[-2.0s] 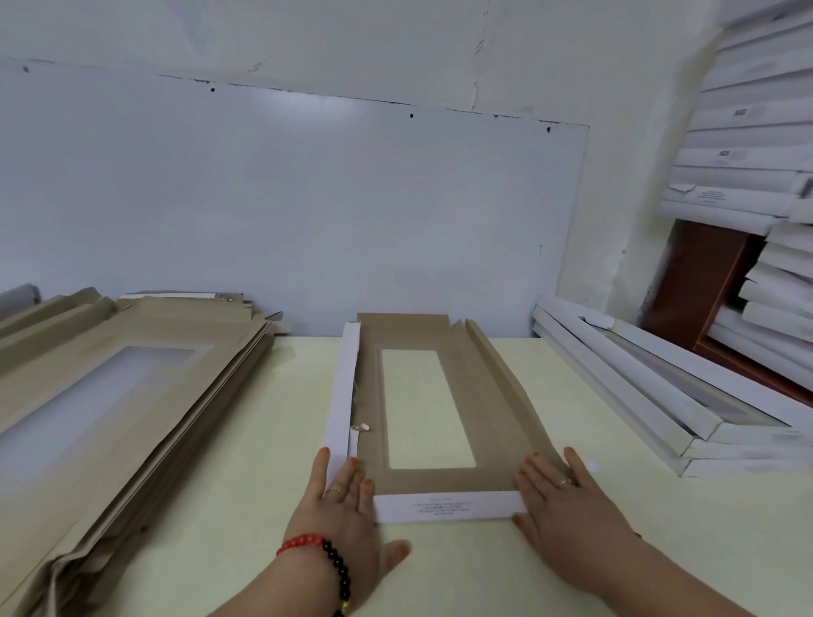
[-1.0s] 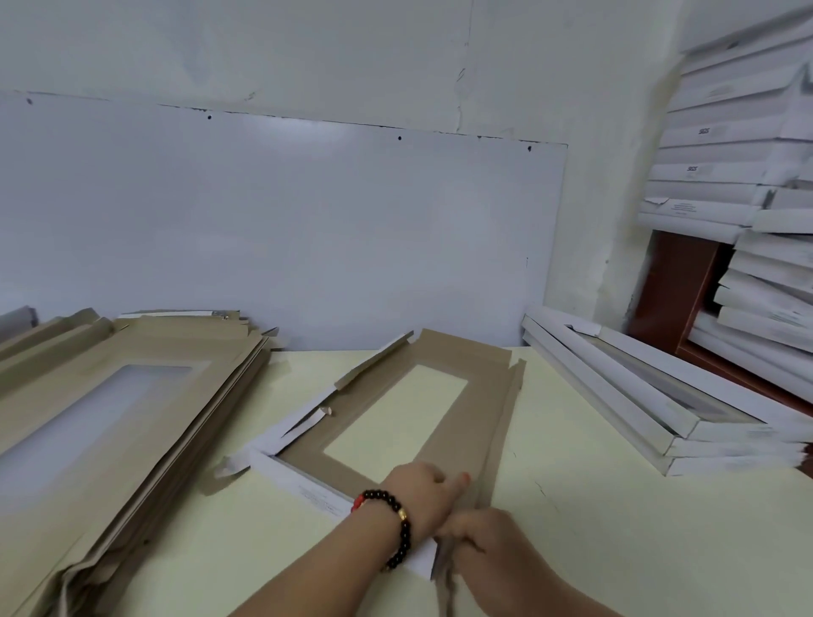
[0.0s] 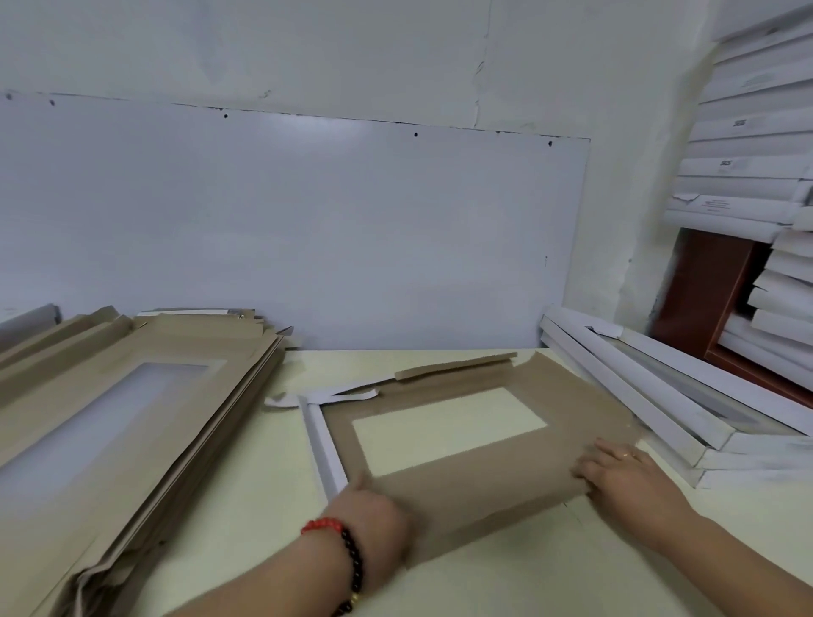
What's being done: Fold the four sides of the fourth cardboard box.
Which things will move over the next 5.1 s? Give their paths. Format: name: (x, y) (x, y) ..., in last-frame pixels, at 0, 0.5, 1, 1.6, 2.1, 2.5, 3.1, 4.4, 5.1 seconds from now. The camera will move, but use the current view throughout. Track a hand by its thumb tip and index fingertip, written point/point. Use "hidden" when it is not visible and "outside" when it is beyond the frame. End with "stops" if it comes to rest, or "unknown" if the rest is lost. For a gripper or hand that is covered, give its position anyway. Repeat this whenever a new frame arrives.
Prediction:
white and brown cardboard box with window: (451, 433) (462, 443) (496, 432) (484, 431) (482, 431) (474, 431) (473, 432) (465, 419) (468, 420)
left hand: (387, 529)/(392, 527) (411, 499)/(435, 461) (439, 514)/(457, 473) (374, 490)/(394, 478) (447, 560)/(444, 546) (398, 538)/(411, 533) (419, 515)/(407, 453) (386, 474)/(394, 429) (436, 470)/(431, 461)
right hand: (592, 480)/(567, 466) (506, 530)/(507, 528) (450, 506)/(451, 513) (561, 587)/(511, 531) (549, 581)/(499, 545) (587, 557)/(537, 530) (564, 522)/(555, 490) (547, 485)/(546, 447) (542, 467)/(532, 449)

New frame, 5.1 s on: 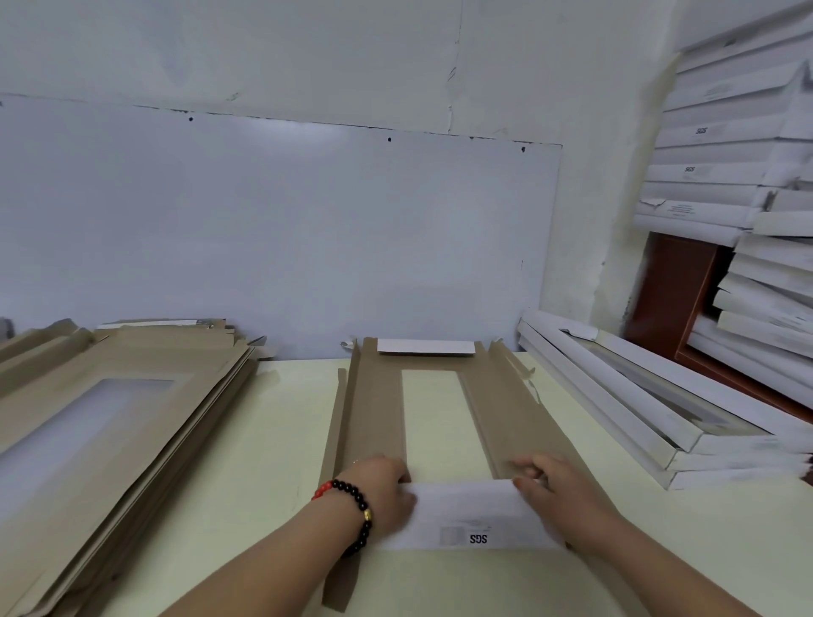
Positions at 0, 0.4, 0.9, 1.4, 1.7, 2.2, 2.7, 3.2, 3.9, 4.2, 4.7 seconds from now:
white and brown cardboard box with window: (443, 430) (443, 432) (443, 430) (442, 429) (443, 430) (441, 430) (437, 424) (435, 421) (429, 431) stops
left hand: (410, 484)/(406, 474) (418, 521)/(411, 531) (426, 529)/(433, 475) (384, 512)/(399, 468) (360, 510)/(379, 480) (410, 550)/(416, 543) (424, 514)/(428, 462) (408, 501)/(384, 461) (378, 553)/(379, 531) (383, 553)/(389, 514) outside
right hand: (518, 476)/(508, 457) (521, 515)/(509, 518) (441, 574)/(444, 530) (534, 524)/(512, 501) (565, 519)/(539, 492) (500, 529)/(512, 555) (444, 496)/(434, 479) (497, 493)/(492, 453) (500, 568)/(489, 546) (491, 566)/(473, 491) (512, 597)/(485, 535)

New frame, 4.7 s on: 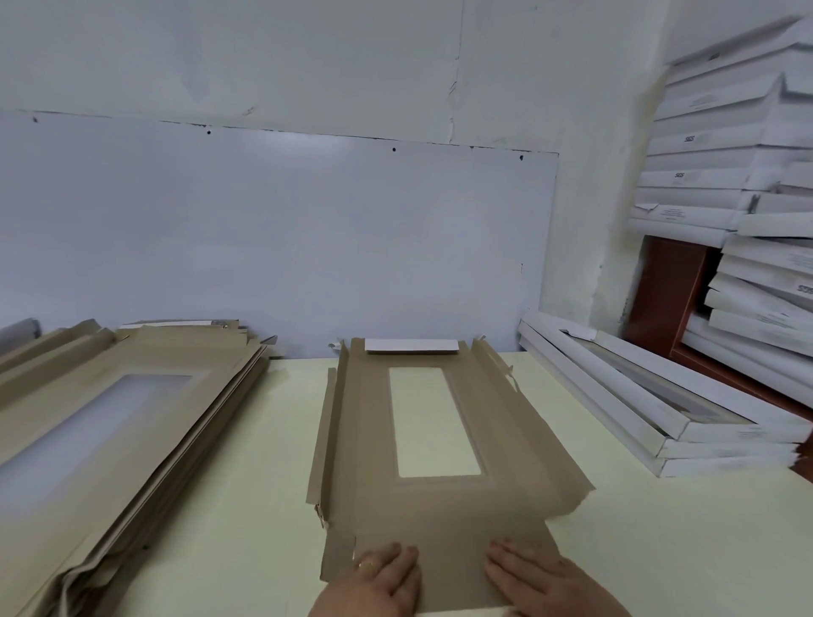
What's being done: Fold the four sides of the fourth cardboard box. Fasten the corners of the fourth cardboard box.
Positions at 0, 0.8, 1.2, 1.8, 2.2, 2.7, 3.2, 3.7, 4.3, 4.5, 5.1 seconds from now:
left hand: (419, 591)/outside (355, 468)/(356, 459) (343, 444)/(346, 442) (349, 459)/(357, 458) (359, 476)/(363, 497) (339, 501)/(350, 479) (325, 521)/(344, 511) (344, 544)/(361, 535) (358, 522)/(364, 510) (349, 522)/(364, 510) (346, 553)/(382, 476)
right hand: (507, 564)/(483, 510) (522, 476)/(523, 444) (536, 458)/(527, 443) (525, 475)/(510, 462) (530, 482)/(509, 462) (547, 523)/(517, 516) (520, 548)/(519, 524) (516, 563)/(516, 523) (545, 539)/(517, 522) (551, 518)/(524, 516) (556, 541)/(507, 529)

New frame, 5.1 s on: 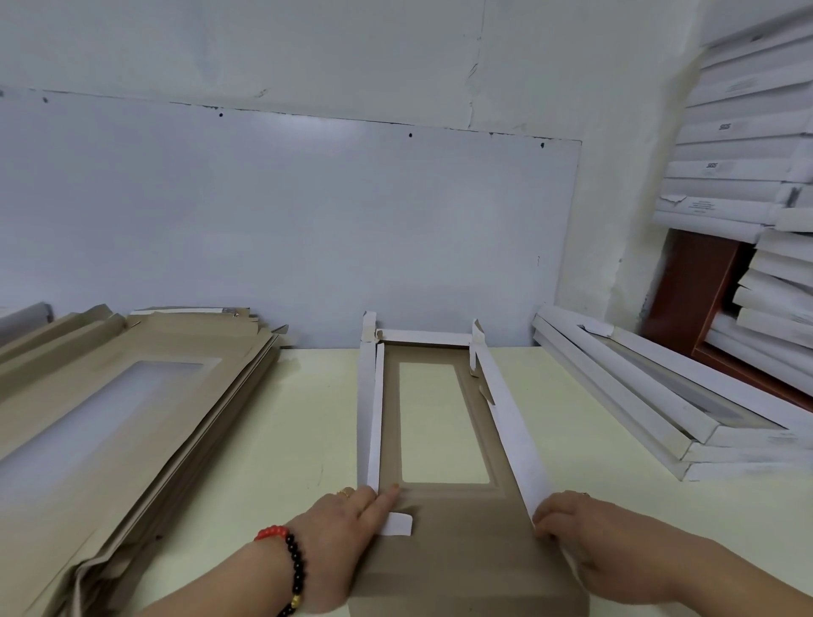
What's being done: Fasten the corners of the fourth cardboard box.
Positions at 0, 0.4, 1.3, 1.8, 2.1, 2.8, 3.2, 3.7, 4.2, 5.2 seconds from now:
left hand: (360, 550)/(397, 473) (386, 555)/(398, 468) (373, 478)/(381, 467) (386, 498)/(383, 503) (381, 494)/(377, 502) (427, 503)/(427, 516) (377, 503)/(381, 509) (339, 486)/(350, 485) (447, 541)/(445, 513) (424, 519)/(422, 496)
right hand: (578, 546)/(526, 531) (564, 567)/(525, 522) (541, 483)/(534, 440) (529, 527)/(522, 495) (529, 517)/(538, 534) (509, 514)/(537, 527) (511, 514)/(538, 526) (481, 522)/(512, 532) (452, 533)/(457, 517) (446, 494)/(436, 498)

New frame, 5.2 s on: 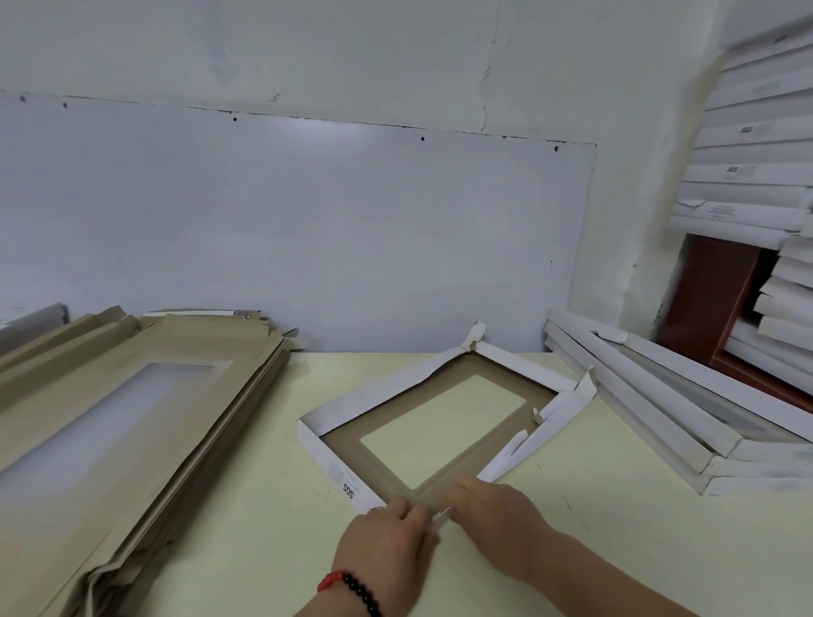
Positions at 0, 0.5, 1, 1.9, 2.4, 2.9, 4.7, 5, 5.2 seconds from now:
white and brown cardboard box with window: (445, 429) (455, 438) (440, 436) (435, 437) (438, 443) (434, 432) (460, 425) (470, 423) (470, 422)
left hand: (437, 530)/(434, 506) (351, 502)/(366, 491) (308, 476)/(327, 461) (368, 485)/(392, 469) (492, 515)/(500, 511) (418, 509)/(445, 501) (440, 530)/(456, 515) (443, 546)/(435, 548) (433, 525)/(439, 521)
right hand: (459, 504)/(448, 507) (498, 483)/(496, 491) (562, 489)/(557, 489) (535, 483)/(522, 481) (508, 509)/(502, 521) (618, 487)/(547, 470) unknown

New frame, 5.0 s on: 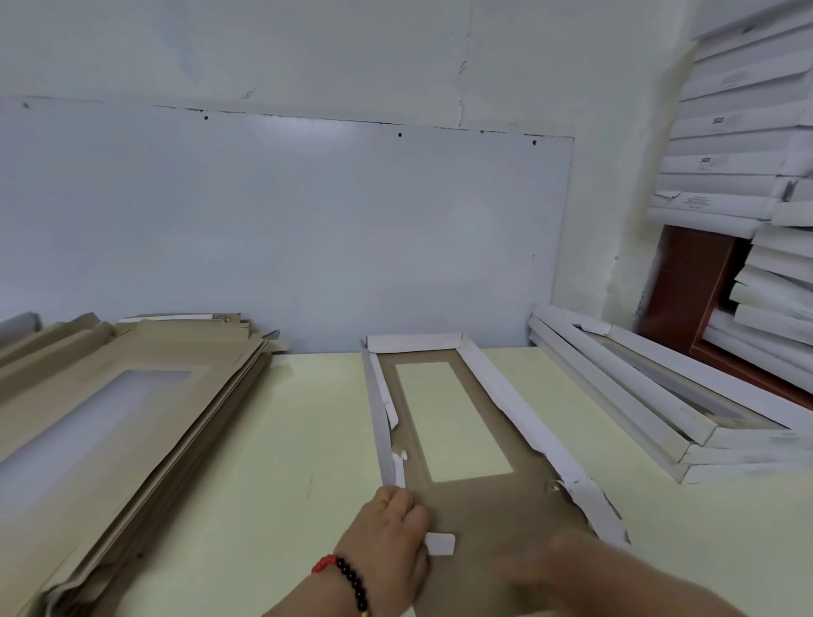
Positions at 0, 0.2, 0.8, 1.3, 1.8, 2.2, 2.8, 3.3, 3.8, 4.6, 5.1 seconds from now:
white and brown cardboard box with window: (448, 421) (448, 420) (447, 419) (448, 418) (450, 415) (429, 413) (421, 411) stops
left hand: (421, 547)/(414, 549) (412, 525)/(419, 521) (414, 511)/(429, 507) (448, 507)/(424, 514) (445, 512)/(434, 524) (373, 505)/(377, 521) (349, 550)/(385, 503) (359, 482)/(367, 460) (351, 476)/(364, 418) (385, 486)/(400, 480) (377, 482)/(388, 482)
right hand: (540, 532)/(543, 545) (609, 482)/(554, 455) (548, 495)/(552, 501) (571, 516)/(538, 494) (576, 486)/(570, 492) (556, 514)/(531, 508) (556, 524)/(500, 491) (526, 484)/(519, 478) (515, 466)/(506, 437) (506, 466)/(500, 475) (503, 526)/(518, 518)

